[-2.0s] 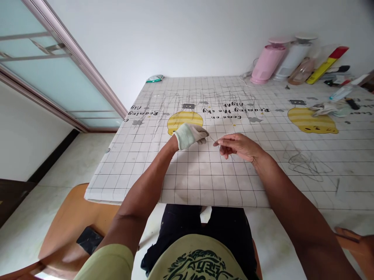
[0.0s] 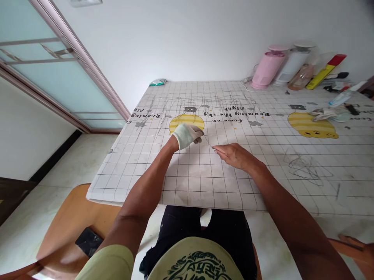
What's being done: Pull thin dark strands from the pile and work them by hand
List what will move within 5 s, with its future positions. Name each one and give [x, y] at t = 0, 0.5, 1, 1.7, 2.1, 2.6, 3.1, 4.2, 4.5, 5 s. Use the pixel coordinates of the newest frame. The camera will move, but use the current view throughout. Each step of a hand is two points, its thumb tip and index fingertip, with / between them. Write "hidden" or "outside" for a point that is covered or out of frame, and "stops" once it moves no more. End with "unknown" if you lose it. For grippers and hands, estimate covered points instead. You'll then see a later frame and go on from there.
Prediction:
thin dark wire strand: [209, 142] [217, 139] [216, 138] [198, 123] [186, 125] [189, 123] [196, 122] hidden hidden hidden
thin dark wire strand: hidden hidden hidden hidden hidden hidden hidden hidden [320, 171] [331, 158]
left hand: [202, 134]/[203, 138] [181, 110]/[188, 113] [247, 181]/[235, 181] [245, 178]/[237, 181] [243, 176]/[246, 174] [243, 178]/[245, 176] [243, 178]/[246, 175] [239, 170]/[232, 176] [238, 169]/[234, 175] unknown
right hand: [214, 154]/[214, 156] [218, 143]/[218, 148] [215, 138]/[216, 143] [198, 125]/[199, 125] [184, 126]/[185, 125] [187, 124]/[189, 124] [193, 123]/[195, 121] [341, 153]/[341, 155] [335, 172]/[331, 172] [350, 158]/[341, 158]

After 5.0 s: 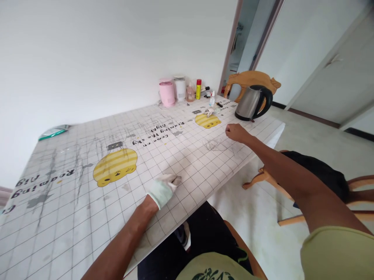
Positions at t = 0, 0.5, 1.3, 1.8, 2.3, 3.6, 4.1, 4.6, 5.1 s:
thin dark wire strand: [223, 137] [218, 129] [207, 126] [208, 124] [185, 124] [148, 159] [149, 161] stops
right hand: [228, 133]/[226, 135] [222, 127]/[219, 128] [209, 128]/[208, 130] [211, 124]/[212, 126] [184, 121]/[187, 125] [150, 156]/[151, 159] [147, 163]/[151, 168] [149, 163]/[155, 169] [151, 163]/[159, 169]

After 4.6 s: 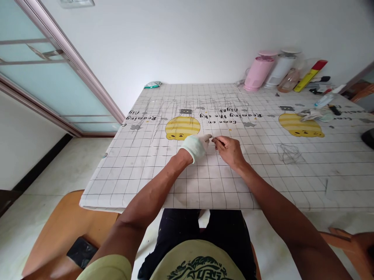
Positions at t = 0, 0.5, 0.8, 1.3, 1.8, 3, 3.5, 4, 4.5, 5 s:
left hand: [205, 143]/[210, 140] [205, 149]/[209, 146] [202, 129]/[207, 129] [211, 138]/[215, 142] [205, 130]/[209, 133] [202, 138]/[201, 143] [200, 133]/[199, 139] [200, 132]/[200, 138] [198, 131]/[198, 134] [204, 137]/[205, 140]
right hand: [213, 139]/[214, 147] [214, 139]/[219, 149] [216, 137]/[215, 142] [215, 139]/[213, 142] [220, 137]/[214, 139] [217, 149]/[214, 155] [212, 147]/[210, 144] [214, 148]/[210, 147] [225, 139]/[215, 146] [212, 150]/[209, 149]

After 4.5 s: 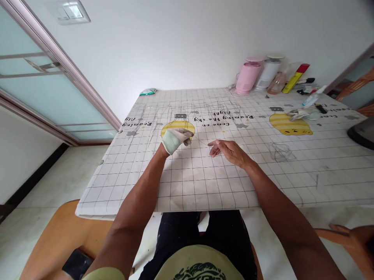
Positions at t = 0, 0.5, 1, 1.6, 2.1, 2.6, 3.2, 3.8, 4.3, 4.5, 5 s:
thin dark wire strand: [201, 139] [203, 145] [205, 143] [218, 136] [219, 125] [202, 121] hidden hidden hidden hidden hidden
thin dark wire strand: hidden hidden hidden hidden hidden hidden hidden hidden [290, 155] [298, 151] [305, 139]
left hand: [191, 134]/[191, 138] [198, 140]/[199, 143] [193, 128]/[196, 135] [219, 156]/[221, 160] [223, 158]/[215, 165] [221, 158]/[212, 165] [220, 157]/[213, 161] [206, 157]/[210, 155] stops
right hand: [217, 140]/[208, 148] [206, 152]/[203, 151] [208, 146]/[205, 149] [217, 136]/[217, 140] [217, 123]/[219, 127] [200, 121]/[202, 123] [214, 125]/[218, 129] [311, 156]/[317, 159] [295, 157]/[294, 158] [300, 152]/[302, 153] [311, 140]/[312, 140]

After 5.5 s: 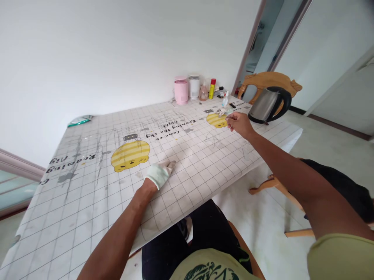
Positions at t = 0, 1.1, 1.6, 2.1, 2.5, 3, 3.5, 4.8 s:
thin dark wire strand: [224, 123] [196, 140] [195, 143] [191, 146] [189, 147] [190, 147] [192, 148] [154, 151]
left hand: [172, 170]/[174, 164] [188, 138]/[189, 136] [187, 134]/[188, 136] [180, 135]/[181, 137] [177, 136]/[177, 138] [176, 144]/[179, 146] [167, 142]/[168, 145] [145, 152]/[147, 154]
right hand: [225, 119]/[226, 121] [201, 139]/[202, 140] [199, 142]/[199, 144] [196, 147]/[193, 153] [196, 149]/[193, 155] [199, 146]/[198, 152] [203, 150]/[202, 151] [161, 147]/[160, 151]

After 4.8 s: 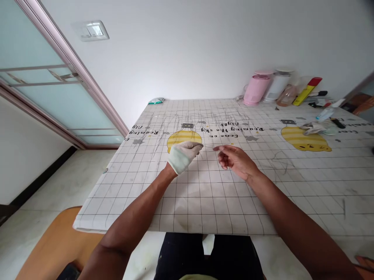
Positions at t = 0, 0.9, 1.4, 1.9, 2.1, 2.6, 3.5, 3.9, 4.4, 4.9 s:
thin dark wire strand: [210, 148] [209, 151] [207, 159] [208, 160] [208, 157] [208, 158] [210, 159] [214, 156] [212, 156] [208, 153]
left hand: [201, 145]/[202, 149] [202, 145]/[200, 151] [201, 148]/[197, 153] [209, 150]/[203, 161] [208, 150]/[204, 164] [208, 146]/[203, 162] [212, 157]/[203, 167] [212, 153]/[211, 160] [212, 155]/[213, 164] [202, 146]/[205, 151]
right hand: [220, 147]/[215, 150] [218, 149]/[212, 152] [216, 168]/[210, 165] [210, 162]/[216, 171] [209, 161]/[218, 170] [209, 164]/[217, 173] [212, 160]/[220, 171] [216, 157]/[223, 168] [212, 160]/[213, 166] [215, 157]/[213, 166]

